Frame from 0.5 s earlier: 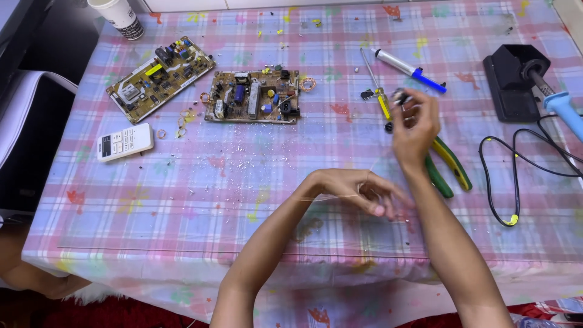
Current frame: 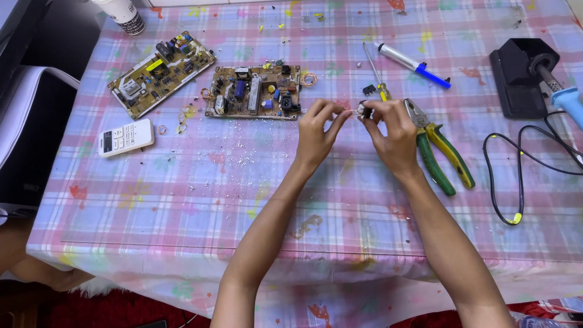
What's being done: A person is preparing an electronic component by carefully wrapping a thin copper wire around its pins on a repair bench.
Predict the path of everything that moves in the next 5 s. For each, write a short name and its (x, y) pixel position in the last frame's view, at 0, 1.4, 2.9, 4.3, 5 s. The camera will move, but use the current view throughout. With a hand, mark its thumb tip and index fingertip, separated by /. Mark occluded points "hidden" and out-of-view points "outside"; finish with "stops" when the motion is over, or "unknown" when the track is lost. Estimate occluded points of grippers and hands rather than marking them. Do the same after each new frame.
small black transformer component: (365, 112) (357, 115) stops
thin copper wire: (352, 110) (363, 209) (376, 214) (385, 202) (387, 201)
left hand: (353, 113)/(348, 109) (359, 124)/(360, 100) (356, 122)/(354, 108) (360, 122)/(358, 107) (356, 124)/(353, 105)

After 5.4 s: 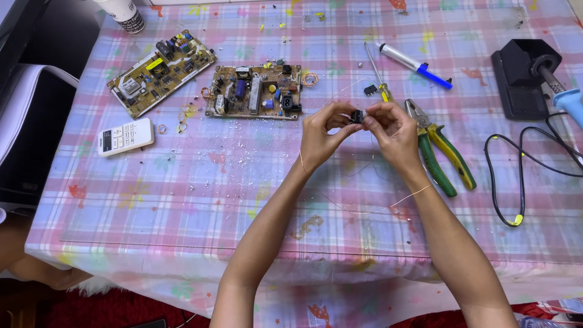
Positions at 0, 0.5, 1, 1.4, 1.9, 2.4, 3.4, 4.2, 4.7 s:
small black transformer component: (357, 117) (359, 121) (366, 114) (372, 107) (388, 96) (402, 90) (370, 103) (325, 84) (334, 92)
thin copper wire: (395, 204) (398, 195) (385, 114) (383, 116) (397, 122) (376, 106) (358, 114) (374, 82) (356, 97)
left hand: (360, 123)/(354, 106) (359, 134)/(352, 125) (345, 112)/(355, 123) (359, 118)/(365, 118) (328, 101)/(333, 108) (350, 124)/(334, 122) (362, 120)/(355, 104) (314, 94)/(319, 95) (326, 100)/(328, 102)
right hand: (366, 118)/(367, 109) (355, 129)/(358, 113) (364, 119)/(367, 104) (369, 113)/(371, 97) (387, 100)/(392, 88) (400, 95)/(407, 81) (365, 110)/(369, 95) (456, 94)/(453, 80) (365, 124)/(363, 123)

